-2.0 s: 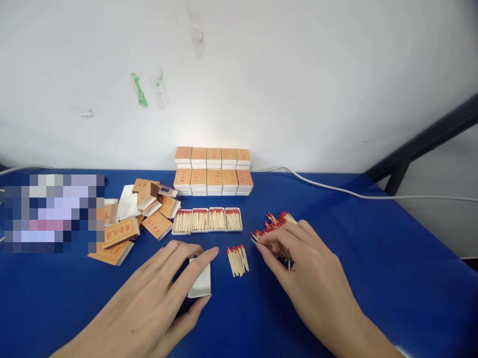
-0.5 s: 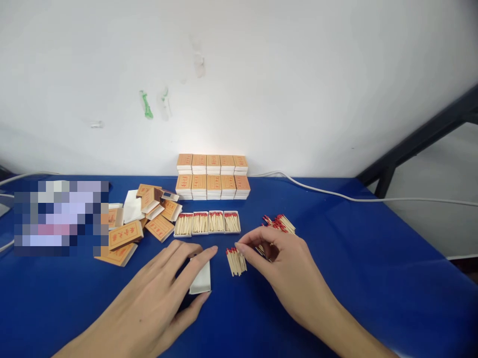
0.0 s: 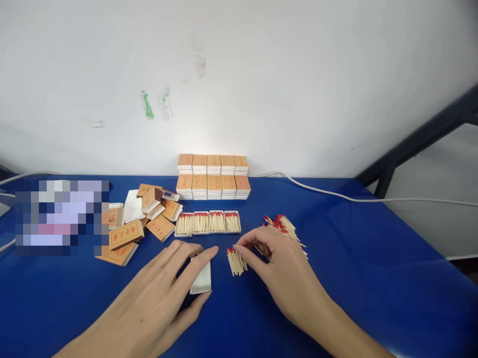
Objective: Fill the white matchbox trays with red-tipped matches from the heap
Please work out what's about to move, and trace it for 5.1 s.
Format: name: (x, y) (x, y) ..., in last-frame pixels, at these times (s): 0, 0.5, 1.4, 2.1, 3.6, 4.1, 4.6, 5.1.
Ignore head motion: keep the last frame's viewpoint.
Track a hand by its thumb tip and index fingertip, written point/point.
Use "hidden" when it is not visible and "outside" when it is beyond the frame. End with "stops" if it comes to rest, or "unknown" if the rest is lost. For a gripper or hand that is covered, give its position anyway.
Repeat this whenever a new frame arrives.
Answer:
right hand: (238, 244)/(237, 253) (240, 240)/(239, 250) (262, 254)/(260, 263) (256, 247)/(257, 257) (249, 248)/(239, 243) (252, 248)/(241, 244) (260, 237)/(256, 242) (255, 240)/(252, 248)

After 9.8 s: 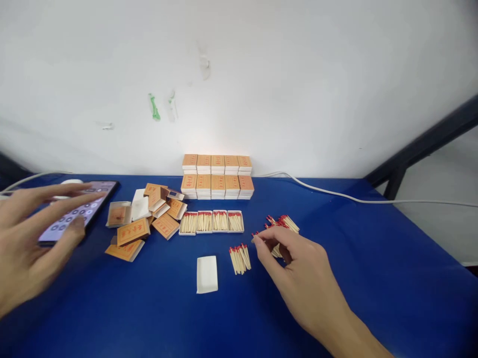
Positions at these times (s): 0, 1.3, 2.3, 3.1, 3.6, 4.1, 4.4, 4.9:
red-tipped match: hidden (263, 250) (251, 251) hidden hidden hidden hidden hidden
red-tipped match: hidden hidden hidden hidden hidden (259, 245) (259, 245) (250, 252)
left hand: (87, 222)/(98, 196) (200, 283)/(217, 263) (200, 278)/(217, 257) stops
right hand: (258, 238)/(256, 249) (275, 251)/(272, 262) (258, 250)/(259, 261) (256, 244)/(256, 256) (270, 246)/(263, 249) (270, 248)/(268, 256) (269, 244)/(268, 254) (253, 246)/(254, 256)

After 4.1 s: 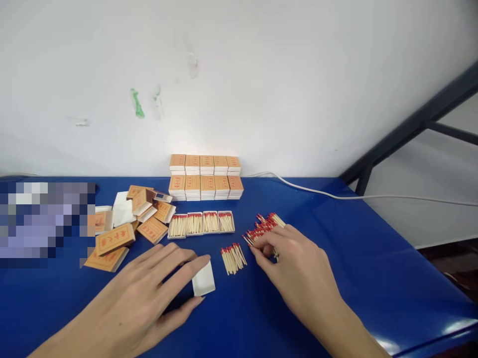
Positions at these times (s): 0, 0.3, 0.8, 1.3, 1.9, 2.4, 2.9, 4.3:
red-tipped match: (249, 245) (250, 245) (241, 252) hidden hidden hidden hidden hidden
left hand: (193, 284)/(208, 262) (194, 287)/(209, 262) (194, 285)/(209, 260) (194, 285)/(211, 262) (195, 282)/(208, 253) (196, 284)/(199, 257) (196, 282)/(202, 256) (199, 283)/(204, 255)
right hand: (260, 247)/(259, 255) (259, 243)/(259, 253) (244, 246)/(245, 256) (255, 246)/(254, 252) (250, 242)/(248, 248) (250, 240)/(247, 249) (232, 249)/(247, 248) (234, 257)/(244, 258)

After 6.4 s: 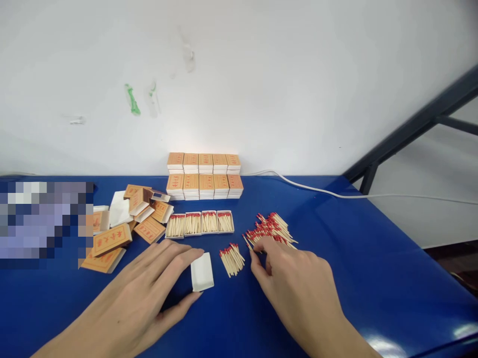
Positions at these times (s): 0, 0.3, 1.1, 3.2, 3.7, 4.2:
empty white matchbox tray: (202, 271) (202, 271) (201, 271) (206, 285) stops

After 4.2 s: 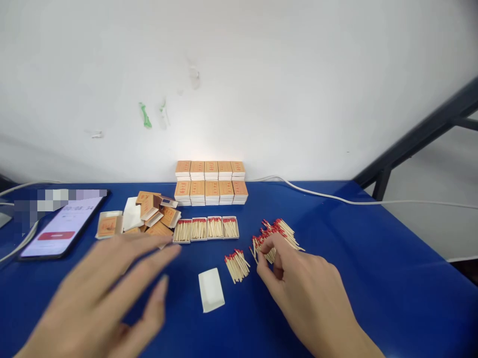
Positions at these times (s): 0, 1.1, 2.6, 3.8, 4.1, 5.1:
empty white matchbox tray: (211, 290) (211, 290) (211, 290) (211, 292) (211, 292) (207, 281)
red-tipped match: (255, 257) (245, 262) hidden hidden hidden hidden
red-tipped match: hidden hidden (252, 256) (243, 261) (244, 260) hidden
right hand: (268, 252)/(268, 258) (249, 262)/(252, 272) (265, 264)/(263, 273) (246, 257)/(254, 267) (247, 261)/(254, 274) (221, 267)/(246, 262)

